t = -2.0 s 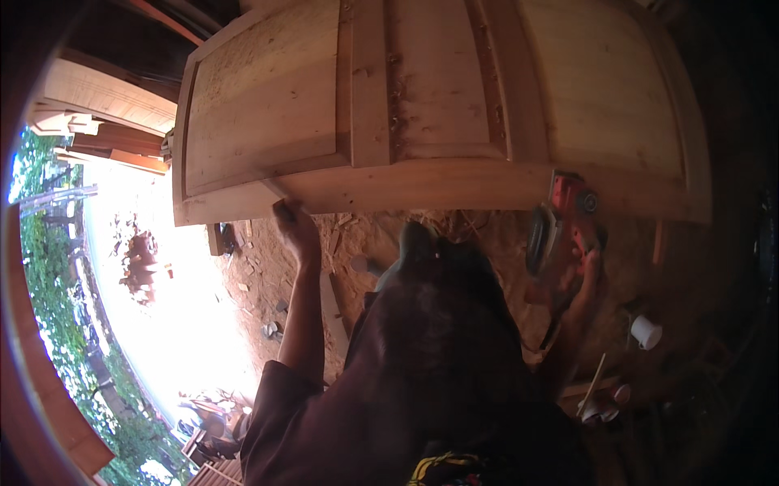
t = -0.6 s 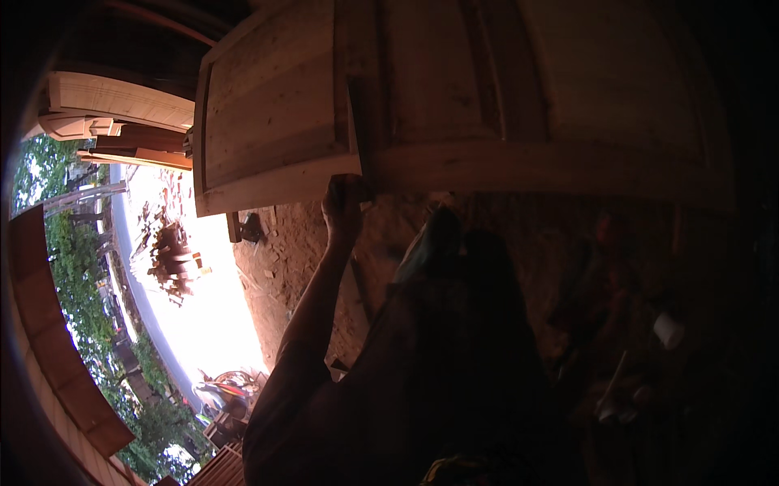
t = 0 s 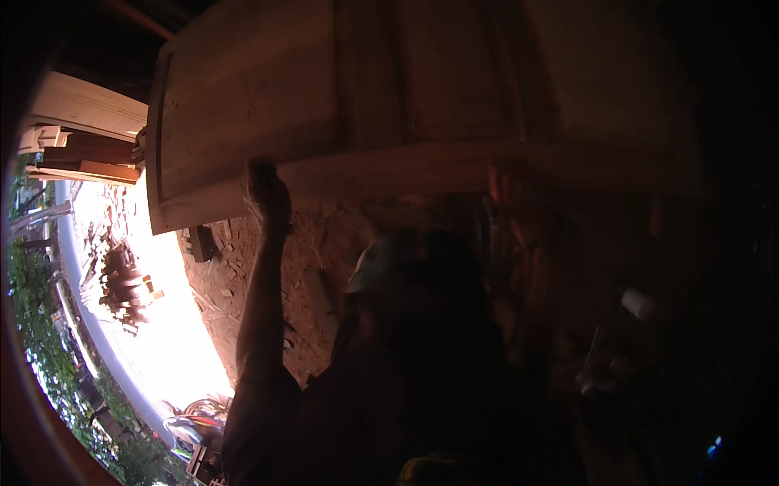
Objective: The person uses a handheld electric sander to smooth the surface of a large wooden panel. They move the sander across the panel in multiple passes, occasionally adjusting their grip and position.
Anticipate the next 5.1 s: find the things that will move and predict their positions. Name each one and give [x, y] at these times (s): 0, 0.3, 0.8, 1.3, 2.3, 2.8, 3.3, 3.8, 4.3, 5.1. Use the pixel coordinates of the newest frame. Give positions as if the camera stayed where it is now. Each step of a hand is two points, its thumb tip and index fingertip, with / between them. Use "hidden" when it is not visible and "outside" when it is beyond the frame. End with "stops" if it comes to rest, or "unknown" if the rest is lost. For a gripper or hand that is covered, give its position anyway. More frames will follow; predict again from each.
red electric hand planer: [517, 219] [404, 193] [382, 141] [372, 53] [404, 185] [392, 116] [383, 39] outside [387, 146] [379, 122]
metal try square: [259, 158] [246, 135] [250, 137] [249, 140] [247, 134] [248, 136] [250, 139] [250, 143] [248, 135] [250, 137]
left hand: [268, 167]/[270, 164] [278, 169]/[276, 161] [291, 171]/[287, 170] [290, 178]/[287, 175] [290, 174]/[287, 169] [290, 174]/[287, 171] [292, 180]/[288, 176] [290, 189]/[286, 184] [291, 177]/[286, 168] [293, 172]/[288, 168]
right hand: [534, 251]/[520, 256] [429, 196]/[423, 218] [403, 119]/[400, 149] [378, 7]/[377, 30] [430, 183]/[425, 210] [416, 83]/[417, 118] outside/[401, 26] outside [413, 126]/[410, 161] [401, 90]/[400, 125]

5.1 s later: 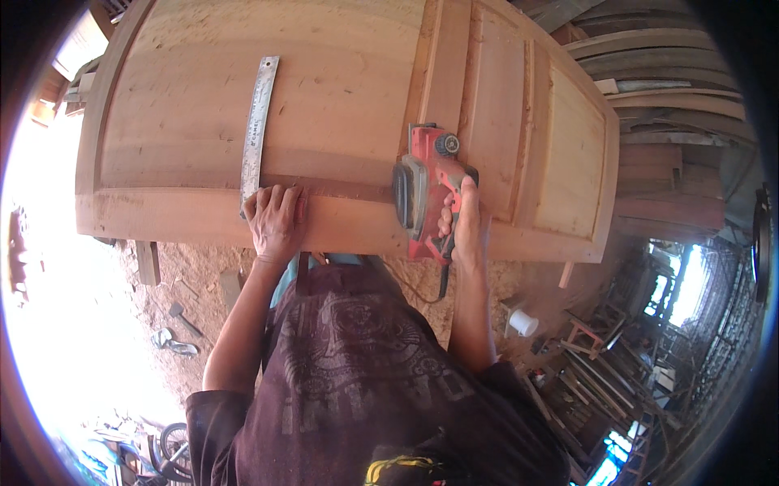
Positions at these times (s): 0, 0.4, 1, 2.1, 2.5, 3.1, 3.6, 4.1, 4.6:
red electric hand planer: [433, 190] [441, 132] [471, 13] [426, 253] [419, 241] [300, 222] [182, 208] [97, 210] [96, 228]
metal try square: [256, 134] [255, 133] [257, 144] [139, 328] [296, 345] [258, 329] [247, 334] [241, 336] [302, 356]
left hand: [302, 196]/[298, 191] [300, 201]/[295, 195] [304, 225]/[298, 211] [136, 350]/[143, 340] [271, 355]/[281, 351] [240, 341]/[249, 336] [231, 346]/[239, 340] [232, 354]/[239, 348] [279, 361]/[286, 353]
right hand: [471, 176]/[449, 199] [480, 109]/[458, 132] outside [458, 264]/[456, 272] [444, 249]/[447, 248] [308, 219]/[322, 216] [174, 198]/[198, 196] [69, 202]/[88, 202] [76, 211]/[99, 213]

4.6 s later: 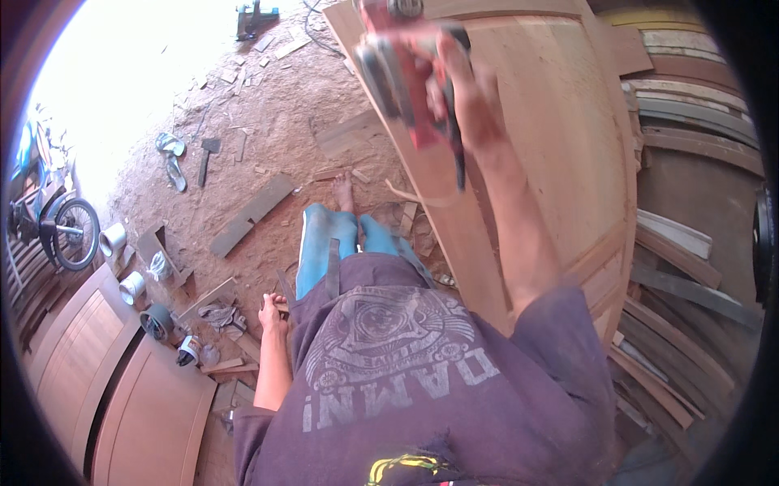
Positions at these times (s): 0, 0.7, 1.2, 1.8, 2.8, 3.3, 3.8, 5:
red electric hand planer: [408, 67] [484, 302] [462, 234] [400, 105] [450, 187] [462, 199] [423, 88] [468, 183]
metal try square: [284, 306] [311, 243] [299, 282] [272, 232] [261, 232] [265, 159] [244, 208] outside
left hand: [262, 290]/[273, 291] [288, 243]/[296, 245] [278, 276]/[287, 277] [250, 237]/[260, 237] [240, 227]/[248, 230] [239, 160]/[247, 166] [225, 197]/[236, 202] [321, 11]/[323, 19]
right hand: [447, 42]/[413, 60] [494, 322]/[487, 321] [478, 244]/[470, 249] [414, 95]/[418, 127] [471, 200]/[461, 218] [475, 208]/[466, 214] [432, 84]/[431, 105] [480, 203]/[462, 208]

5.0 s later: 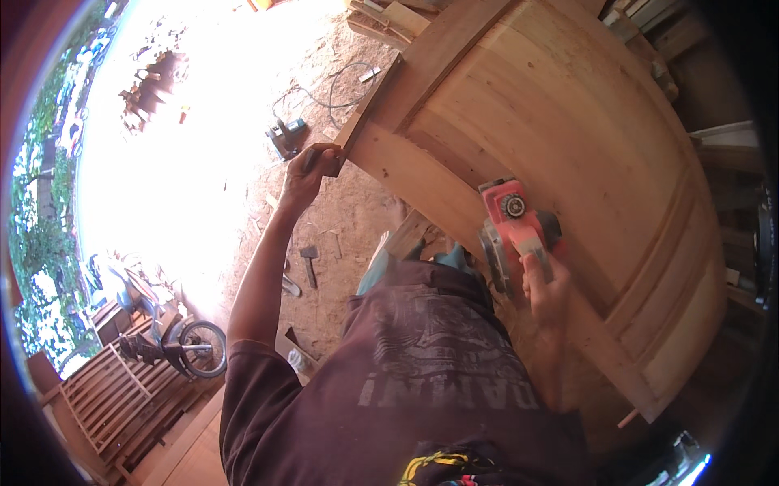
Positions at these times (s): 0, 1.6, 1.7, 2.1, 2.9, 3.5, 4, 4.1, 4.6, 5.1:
red electric hand planer: [516, 239] [513, 253] [500, 239] [455, 197] [350, 131] [487, 233] [418, 187] [396, 173] [325, 124] [437, 238]
metal try square: [365, 107] [295, 204] [293, 278] [341, 323] [336, 312] [350, 307] [335, 301] [331, 308] [279, 277] [268, 140]
left hand: [332, 151]/[339, 152] [303, 177]/[301, 194] [295, 244]/[296, 260] [329, 286]/[337, 298] [319, 278]/[328, 288] [336, 283]/[342, 292] [325, 269]/[331, 278] [320, 274]/[326, 282] [275, 247]/[281, 255] [279, 108]/[277, 116]
right hand: [530, 254]/[520, 261] [533, 271]/[533, 284] [519, 257]/[523, 268] [469, 203]/[479, 214] [341, 107]/[359, 119] [501, 242]/[506, 250] [428, 190]/[441, 202] [404, 172]/[419, 185] [315, 130]/[336, 132] [424, 239]/[440, 235]

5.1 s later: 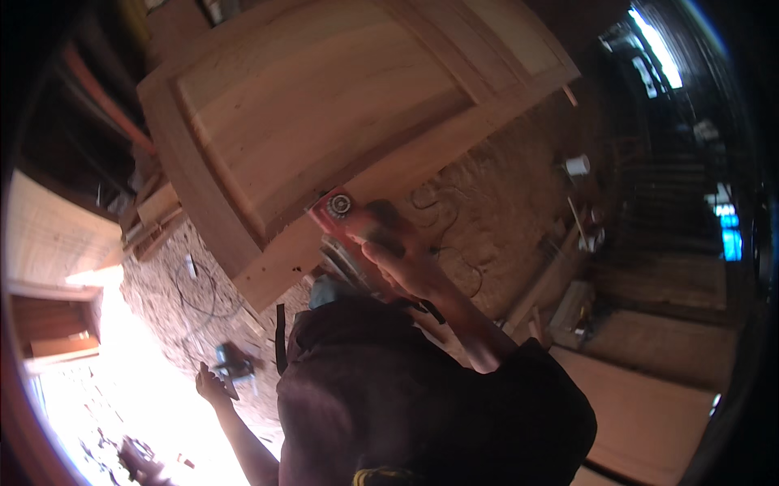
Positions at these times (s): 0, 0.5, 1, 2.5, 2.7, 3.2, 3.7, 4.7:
red electric hand planer: [362, 241] [304, 269] [246, 268] [260, 277] [240, 245] [180, 171] [160, 99] [253, 278]
metal try square: [229, 383] [153, 244] [161, 237] [165, 239] [166, 239] [160, 251] [165, 252] [169, 234]
left hand: [201, 363]/[207, 367] [144, 256]/[131, 257] [153, 236]/[137, 232] [153, 234]/[139, 234] [154, 234]/[139, 234] [152, 247]/[142, 244] [155, 252]/[144, 250] [158, 229]/[143, 229]
right hand: [360, 252]/[360, 238] [326, 272]/[324, 278] [257, 260]/[266, 279] [272, 279]/[280, 273] [247, 243]/[257, 258] [178, 153]/[194, 160] [149, 65]/[155, 83] [265, 278]/[276, 296]

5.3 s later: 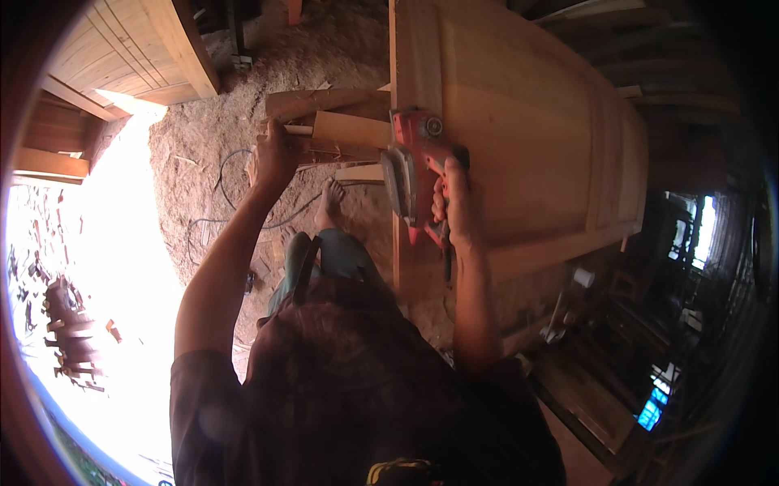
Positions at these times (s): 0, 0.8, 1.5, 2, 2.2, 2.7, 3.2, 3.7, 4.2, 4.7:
red electric hand planer: [421, 173] [421, 44] [434, 302] [439, 228] [439, 190] [444, 96] [421, 20] [468, 54] [548, 311] [579, 157]
metal try square: [310, 148] [290, 163] [294, 145] [288, 155] [287, 153] hidden hidden hidden [255, 165] [226, 170]
left hand: [302, 143]/[282, 131] [295, 153]/[274, 141] [294, 134]/[271, 119] [285, 141]/[264, 125] [286, 145]/[263, 128] [277, 144]/[259, 134] [268, 158]/[253, 141] [259, 146]/[244, 136] [256, 142]/[241, 132] [218, 158]/[202, 166]
right hand: [452, 157]/[440, 186] outside [452, 313]/[451, 298] [455, 236]/[448, 227] [455, 187]/[441, 185] [462, 77]/[445, 87] outside [467, 49]/[469, 48] [552, 300]/[549, 296] [583, 164]/[583, 158]

